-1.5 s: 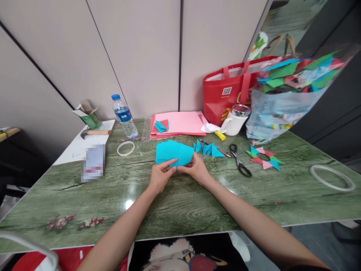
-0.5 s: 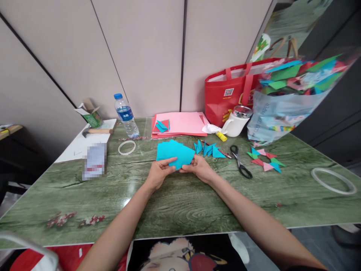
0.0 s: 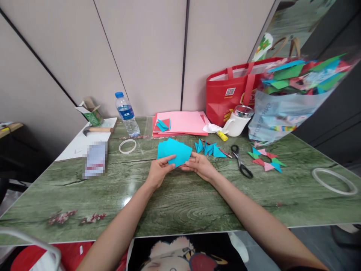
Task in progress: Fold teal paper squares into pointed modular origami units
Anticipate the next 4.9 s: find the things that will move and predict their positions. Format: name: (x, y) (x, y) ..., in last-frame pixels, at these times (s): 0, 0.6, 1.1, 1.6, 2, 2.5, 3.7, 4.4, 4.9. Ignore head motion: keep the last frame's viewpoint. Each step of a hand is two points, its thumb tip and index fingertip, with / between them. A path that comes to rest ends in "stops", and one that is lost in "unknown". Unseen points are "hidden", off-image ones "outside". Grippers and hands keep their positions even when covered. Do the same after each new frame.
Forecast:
left hand: (177, 166)/(175, 157) (178, 167)/(176, 154) (177, 165)/(176, 153) (174, 165)/(174, 154) (171, 159)/(169, 151) (171, 159)/(170, 150) (180, 168)/(177, 153) (181, 168)/(177, 153) (180, 168)/(180, 160)
right hand: (186, 164)/(182, 156) (185, 163)/(182, 157) (185, 163)/(183, 156) (191, 155)/(193, 150) (185, 162)/(184, 158) (182, 170)/(178, 164) (181, 164)/(186, 163) stops

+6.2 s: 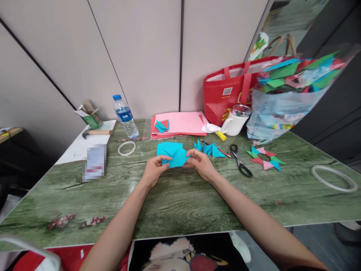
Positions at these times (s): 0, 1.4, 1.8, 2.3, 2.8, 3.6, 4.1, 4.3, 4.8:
left hand: (173, 165)/(172, 160) (172, 162)/(171, 154) (172, 164)/(170, 152) (174, 165)/(172, 154) (179, 168)/(177, 157) (179, 168)/(178, 162) (174, 162)/(177, 159) (179, 168)/(177, 159) (180, 169)/(179, 165)
right hand: (187, 160)/(188, 156) (185, 164)/(178, 158) (181, 172)/(178, 162) (181, 174)/(178, 166) (180, 163)/(183, 165) (180, 163)/(181, 165) (180, 166)/(180, 163) stops

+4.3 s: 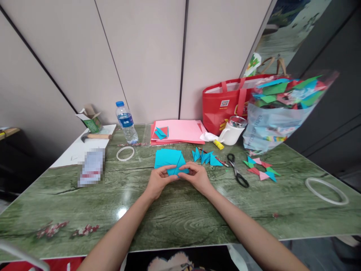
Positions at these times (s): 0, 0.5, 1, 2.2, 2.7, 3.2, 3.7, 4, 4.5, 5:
creased teal paper square: (178, 169) (178, 170) (178, 168) (180, 175) (181, 180) (181, 181) (182, 182) stops
left hand: (178, 177)/(176, 167) (179, 178)/(178, 173) (178, 177)/(177, 171) (175, 171)/(171, 162) (177, 174)/(171, 181) (178, 176)/(173, 182) (179, 177)/(171, 183) (179, 176)/(171, 183) (179, 178)/(174, 180) (175, 177)/(173, 177)
right hand: (179, 174)/(179, 171) (179, 175)/(180, 170) (182, 175)/(179, 168) (182, 172)/(180, 167) (180, 172)/(180, 168) (179, 174)/(178, 170) (179, 174)/(178, 169) (179, 176)/(178, 170) (178, 181)/(176, 170) (178, 183)/(176, 170)

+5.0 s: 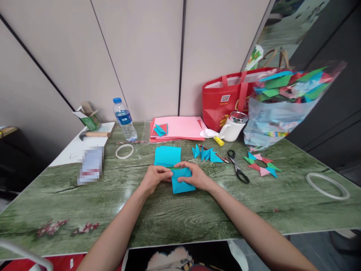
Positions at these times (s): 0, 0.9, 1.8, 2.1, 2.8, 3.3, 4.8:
creased teal paper square: (183, 181) (183, 181) (182, 181) (180, 178) (179, 179) (175, 179) (175, 173)
left hand: (175, 174)/(173, 174) (176, 170)/(173, 179) (177, 171)/(170, 180) (175, 168)/(173, 175) (180, 174)/(174, 182) (176, 171)/(168, 179) (174, 168)/(171, 174)
right hand: (178, 180)/(175, 167) (178, 180)/(177, 167) (182, 168)/(180, 173) (183, 166)/(181, 171) (182, 166)/(182, 173) (180, 169)/(181, 174) (180, 170)/(181, 167)

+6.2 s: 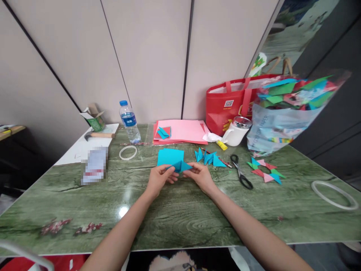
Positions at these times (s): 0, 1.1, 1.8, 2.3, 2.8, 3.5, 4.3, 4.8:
right hand: (183, 173)/(184, 168) (186, 169)/(184, 167) (186, 169)/(184, 168) (188, 171)/(184, 167) (184, 171)/(186, 171) (182, 173)/(189, 167) (181, 173)/(188, 168) (185, 170)/(191, 165)

